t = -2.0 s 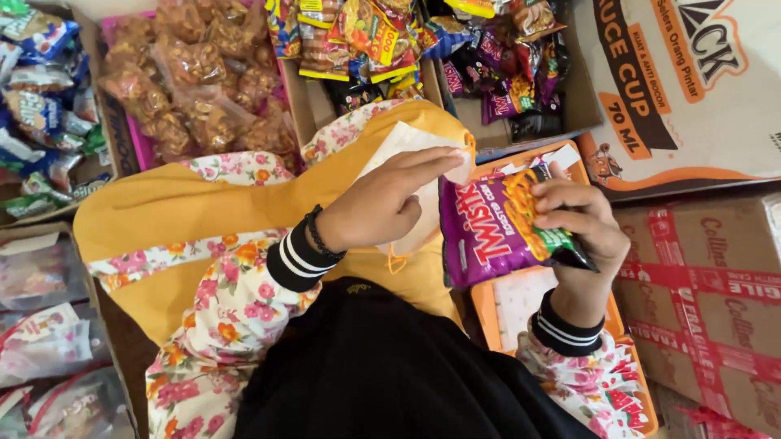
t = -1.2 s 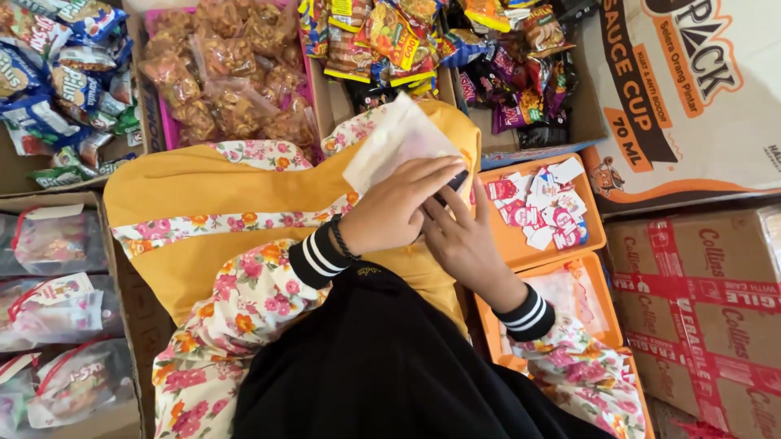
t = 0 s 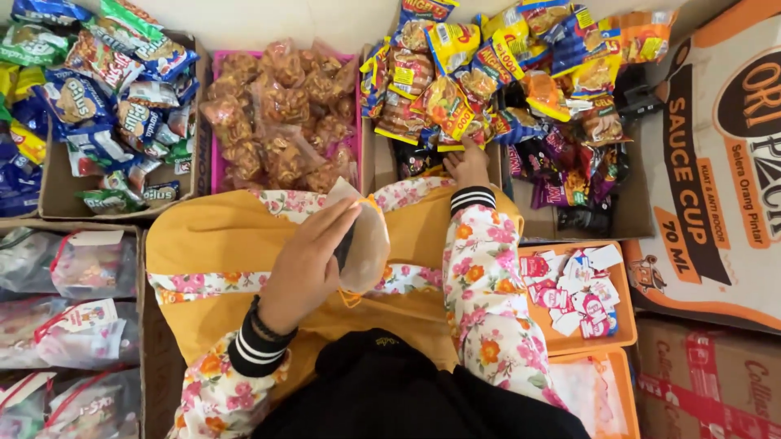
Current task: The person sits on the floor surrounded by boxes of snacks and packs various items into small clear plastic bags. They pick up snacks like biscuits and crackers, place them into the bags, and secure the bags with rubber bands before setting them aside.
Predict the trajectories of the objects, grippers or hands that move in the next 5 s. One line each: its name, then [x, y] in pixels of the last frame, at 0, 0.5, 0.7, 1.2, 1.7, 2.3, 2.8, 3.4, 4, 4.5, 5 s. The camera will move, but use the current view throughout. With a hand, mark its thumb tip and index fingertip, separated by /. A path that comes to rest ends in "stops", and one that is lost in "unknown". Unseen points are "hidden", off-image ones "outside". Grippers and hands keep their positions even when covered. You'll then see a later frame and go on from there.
translucent drawstring bag with orange cord: [360, 241] [375, 234] [391, 245] [364, 250] [350, 263] [355, 282] [339, 239] [341, 219] [324, 224] [310, 243] [294, 251]
purple Twistko snack packet: [345, 241] [357, 238] [374, 244] hidden hidden [349, 286] [339, 250] [330, 232] [315, 230] hidden hidden
brown and yellow snack packet: [470, 128] [484, 181] [503, 240] [435, 293] [359, 254] [346, 279] [338, 240] [332, 224] [318, 221] hidden hidden
green Garuda snack packet: hidden hidden hidden hidden hidden hidden hidden hidden [202, 187] [309, 252] [288, 261]
left hand: [326, 256]/[361, 211] [335, 246]/[369, 198] [357, 251]/[388, 206] [388, 295]/[420, 258] [376, 312]/[411, 285] [334, 276]/[368, 249] [202, 144]/[200, 122] [187, 129]/[194, 145] [192, 207]/[172, 191] [294, 268]/[290, 245] [307, 283]/[281, 226]
right hand: [461, 134]/[469, 147] [485, 193]/[490, 169] [528, 264]/[525, 215] [427, 294]/[440, 278] [374, 289]/[376, 262] [385, 277]/[439, 214] [371, 206]/[356, 196] [365, 199]/[360, 188] [356, 211]/[346, 195] [334, 223]/[323, 215] [311, 220]/[303, 218]

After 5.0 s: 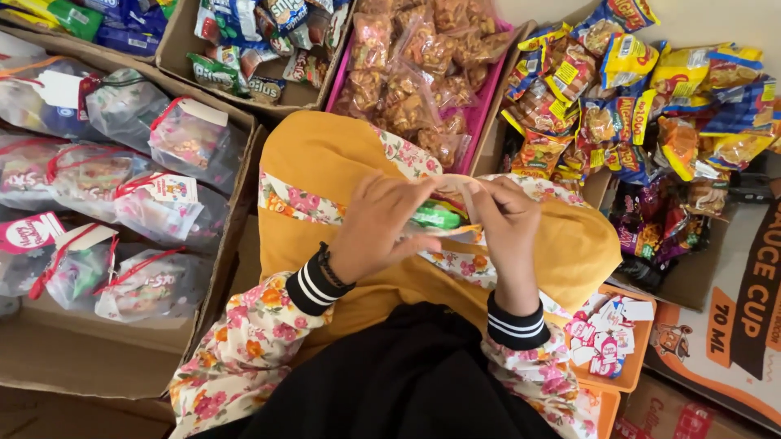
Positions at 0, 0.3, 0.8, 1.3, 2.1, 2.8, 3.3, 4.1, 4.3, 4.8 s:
translucent drawstring bag with orange cord: [442, 210] [419, 195] [411, 160] [406, 147] [419, 219] [489, 367] [546, 406] [573, 382] [571, 384] [620, 424]
brown and yellow snack packet: hidden hidden [410, 151] [406, 136] [418, 208] [493, 312] [553, 394] [591, 372] [591, 368] hidden
green Garuda snack packet: [434, 217] [426, 203] [405, 164] [403, 147] [412, 226] [500, 394] [535, 420] [566, 384] [570, 382] hidden
blue Goriorio biscuit packet: hidden hidden [101, 20] [101, 20] [323, 226] [461, 340] [544, 408] [580, 367] [581, 362] hidden
left hand: [445, 245]/[440, 180] [414, 214]/[423, 196] [161, 12]/[159, 3] [157, 37]/[157, 51] [316, 230]/[310, 210] [511, 421]/[513, 379] [515, 432]/[556, 384] [570, 334]/[580, 329] [548, 300]/[561, 297] [639, 430]/[672, 398]
right hand: [469, 185]/[464, 180] [450, 185]/[445, 182] [461, 138]/[465, 180] [451, 127]/[443, 159] [461, 207]/[457, 208] [515, 358]/[513, 343] [584, 396]/[585, 385] [600, 406]/[615, 391] [623, 421]/[635, 410] outside

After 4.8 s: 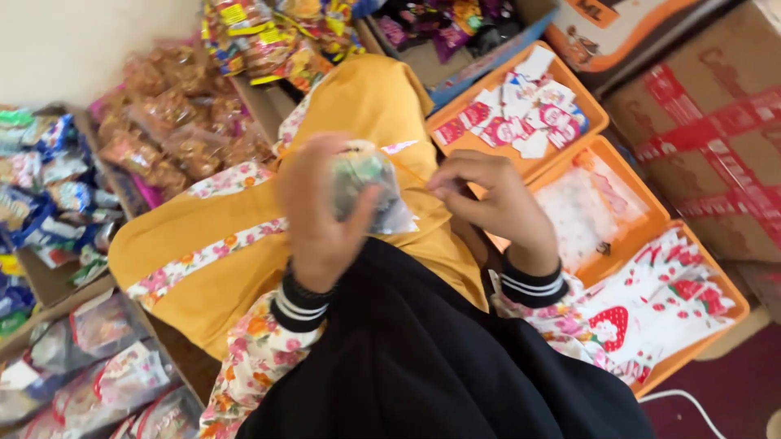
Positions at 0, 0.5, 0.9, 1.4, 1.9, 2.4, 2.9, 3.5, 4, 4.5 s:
translucent drawstring bag with orange cord: [369, 189] [363, 164] [364, 161] [354, 155] [344, 154] [337, 156] [338, 154] [339, 157] [345, 160] [343, 154]
red and white paper gift tag: hidden hidden hidden [497, 130] [424, 178] hidden hidden [401, 212] [397, 205] [391, 191]
left hand: [381, 178]/[341, 135] [418, 191]/[413, 192] [420, 189]/[414, 192] [407, 176]/[403, 180] [404, 174]/[402, 176] [393, 175]/[393, 173] [387, 175]/[389, 172] [389, 172]/[397, 174] [394, 180]/[396, 175] [387, 178]/[392, 170]
right hand: [430, 191]/[426, 189] [502, 132]/[503, 130] [491, 149]/[493, 148] [489, 139]/[491, 141] [431, 174]/[429, 135] [401, 190]/[400, 148] [397, 194]/[400, 150] [401, 188]/[400, 150] [389, 175]/[395, 172] [406, 180]/[414, 182]

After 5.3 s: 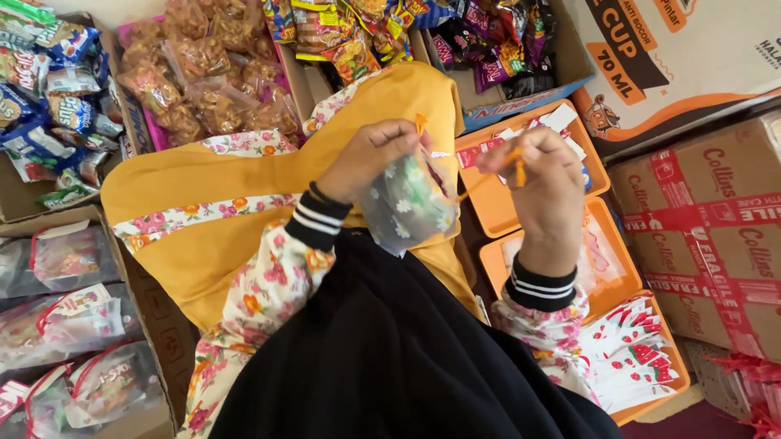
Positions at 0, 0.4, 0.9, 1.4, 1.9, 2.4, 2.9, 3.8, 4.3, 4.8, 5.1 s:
translucent drawstring bag with orange cord: [409, 201] [435, 179] [438, 214] [434, 210] [428, 246] [411, 217] [417, 211] outside outside outside outside
red and white paper gift tag: [433, 171] hidden hidden hidden hidden hidden [408, 169] outside outside hidden hidden
left hand: [420, 133]/[426, 140] [349, 134]/[358, 132] [449, 199]/[469, 159] [451, 203]/[465, 197] [453, 224]/[468, 222] [360, 155]/[351, 131] [420, 218]/[413, 182] outside outside outside [9, 354]/outside
right hand: [529, 151]/[521, 159] [608, 175]/[606, 182] [457, 205]/[461, 164] [549, 179]/[543, 171] [467, 212]/[461, 209] [549, 178]/[537, 187] [544, 188]/[539, 167] [400, 182]/[410, 145] [392, 185]/[408, 149] stops

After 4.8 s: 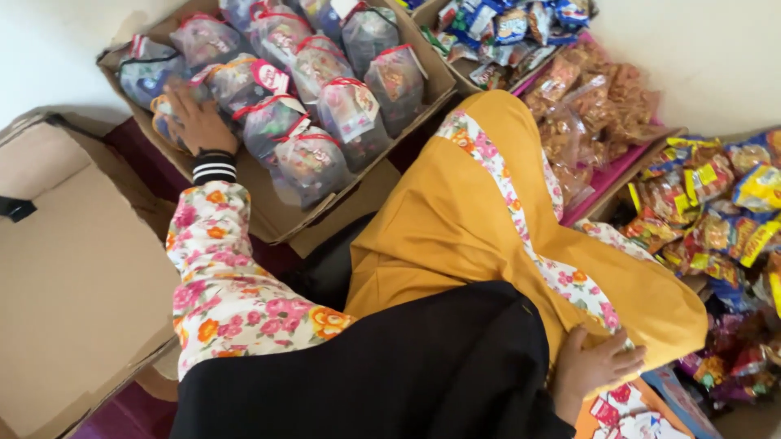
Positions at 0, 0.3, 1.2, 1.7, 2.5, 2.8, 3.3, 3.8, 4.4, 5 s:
translucent drawstring bag with orange cord: [181, 116] [227, 124] hidden hidden hidden hidden hidden hidden hidden hidden
translucent daisy-print drawstring bag: outside outside outside outside outside outside [627, 366] [611, 320] [590, 321] [595, 278]
purple Twistko snack packet: hidden hidden hidden hidden hidden hidden hidden hidden [714, 355] [753, 373]
left hand: [216, 111]/[210, 105] [377, 109]/[387, 81] [510, 231]/[517, 218] [510, 228]/[515, 219] [512, 228]/[516, 219] [571, 269]/[582, 267] [682, 434]/[700, 422] [732, 376]/[735, 394] [686, 337]/[703, 330] [723, 303]/[735, 295]
right hand: [585, 333]/[624, 331] [580, 329]/[620, 329] outside outside outside outside [670, 408]/[679, 408] [676, 385]/[712, 387] [703, 325]/[715, 318] [749, 397]/[766, 418]

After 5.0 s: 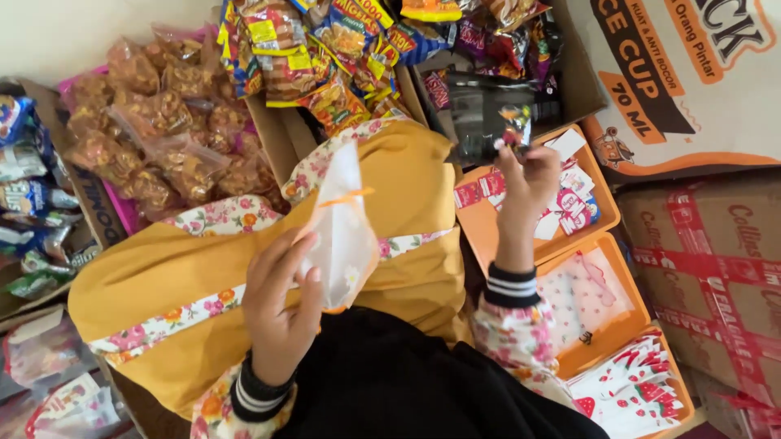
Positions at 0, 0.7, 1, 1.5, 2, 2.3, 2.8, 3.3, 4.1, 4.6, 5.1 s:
translucent daisy-print drawstring bag: [339, 232] [399, 255] [396, 251] [389, 248] [386, 248] [348, 279] [204, 249] [243, 259] [283, 290] [276, 278] [280, 293]
purple Twistko snack packet: [491, 116] [507, 281] [486, 275] [437, 276] [396, 253] [336, 290] [177, 272] [219, 269] hidden hidden hidden
orange and yellow noodle snack packet: [336, 106] [336, 106] [336, 106] [336, 106] [336, 106] [336, 106] [336, 106] [331, 113] [337, 274] [300, 254] [300, 258]
left hand: [315, 267]/[317, 237] [403, 327]/[430, 289] [412, 323]/[441, 284] [397, 315]/[415, 281] [395, 337]/[421, 314] [310, 317]/[313, 288] [173, 308]/[148, 260] [205, 294]/[198, 255] [315, 338]/[343, 309] [336, 332]/[365, 315] [328, 331]/[354, 311]
right hand: [503, 151]/[526, 152] [523, 323]/[509, 338] [476, 314]/[465, 323] [456, 327]/[506, 280] [420, 278]/[447, 257] [413, 262]/[424, 238] [335, 105]/[326, 70] [342, 109]/[337, 91] [351, 290]/[367, 295] [349, 283]/[335, 270] [352, 285]/[346, 272]

